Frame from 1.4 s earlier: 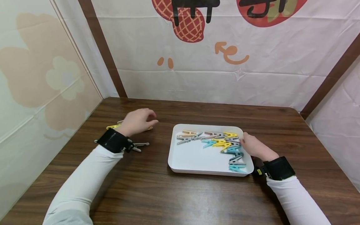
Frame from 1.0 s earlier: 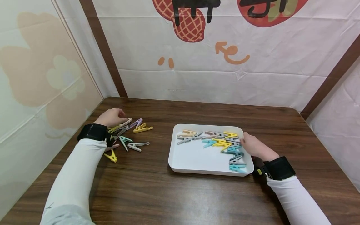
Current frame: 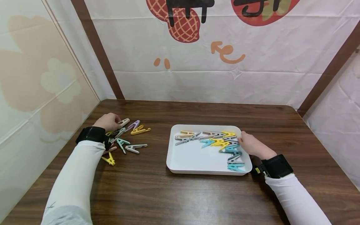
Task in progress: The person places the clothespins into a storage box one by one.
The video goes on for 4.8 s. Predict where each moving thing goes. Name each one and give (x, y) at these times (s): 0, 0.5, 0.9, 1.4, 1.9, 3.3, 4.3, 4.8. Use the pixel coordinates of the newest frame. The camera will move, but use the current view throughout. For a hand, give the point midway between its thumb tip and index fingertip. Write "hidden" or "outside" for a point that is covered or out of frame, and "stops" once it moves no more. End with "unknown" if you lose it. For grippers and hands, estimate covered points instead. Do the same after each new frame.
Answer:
beige clothespin: (124, 122) (133, 113) (156, 113) (180, 129) (184, 145) (183, 146) stops
left hand: (114, 124) (125, 116) (146, 115) (168, 131) (173, 147) (172, 147) (137, 127) (137, 129)

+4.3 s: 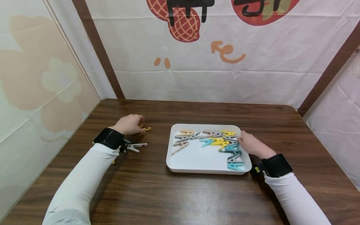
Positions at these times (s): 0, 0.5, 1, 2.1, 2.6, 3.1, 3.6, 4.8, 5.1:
orange clothespin: (143, 128) (145, 129) (145, 128) (199, 141) (202, 147) (201, 148) (197, 145) stops
left hand: (137, 126) (137, 128) (139, 126) (193, 141) (195, 144) (197, 146) (193, 141) (129, 124) (128, 128)

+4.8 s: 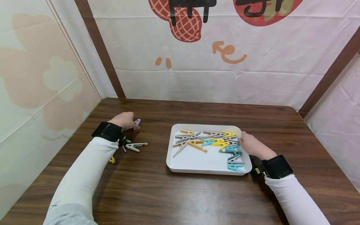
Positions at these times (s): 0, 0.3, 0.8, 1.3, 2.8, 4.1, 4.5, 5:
purple clothespin: (137, 122) (137, 123) (138, 123) (148, 116) (198, 152) stops
left hand: (129, 124) (129, 128) (129, 127) (139, 118) (187, 155) (162, 136) (140, 135) (134, 147)

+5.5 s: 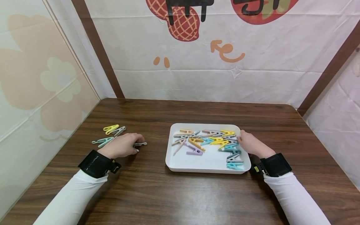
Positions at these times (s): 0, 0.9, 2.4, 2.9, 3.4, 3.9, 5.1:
gray clothespin: (138, 145) (159, 132) (187, 157) (186, 157) (181, 157) stops
left hand: (133, 147) (155, 135) (184, 161) (182, 159) (176, 147) (129, 124) (105, 131)

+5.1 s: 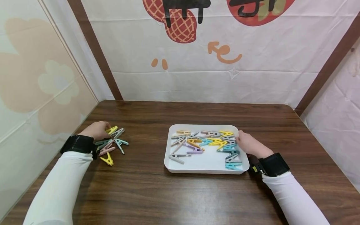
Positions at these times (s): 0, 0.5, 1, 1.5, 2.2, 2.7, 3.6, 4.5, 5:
yellow clothespin: (112, 130) (113, 125) (141, 116) (189, 127) (216, 146) (217, 147) (214, 147) stops
left hand: (103, 133) (105, 127) (134, 118) (179, 129) (203, 149) (205, 148) (203, 146) (122, 130) (115, 143)

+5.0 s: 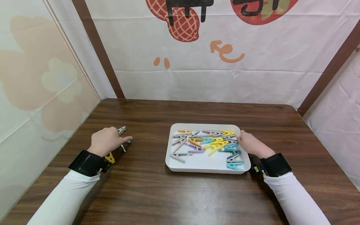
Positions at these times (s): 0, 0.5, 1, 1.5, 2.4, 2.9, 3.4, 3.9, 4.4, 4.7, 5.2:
mint green clothespin: (124, 145) (125, 140) (128, 137) (141, 128) (201, 139) (220, 154) (227, 155) (229, 156) (223, 156) stops
left hand: (116, 141) (120, 143) (119, 143) (132, 133) (189, 142) (208, 155) (211, 155) (214, 157) (205, 146) (183, 133) (129, 121)

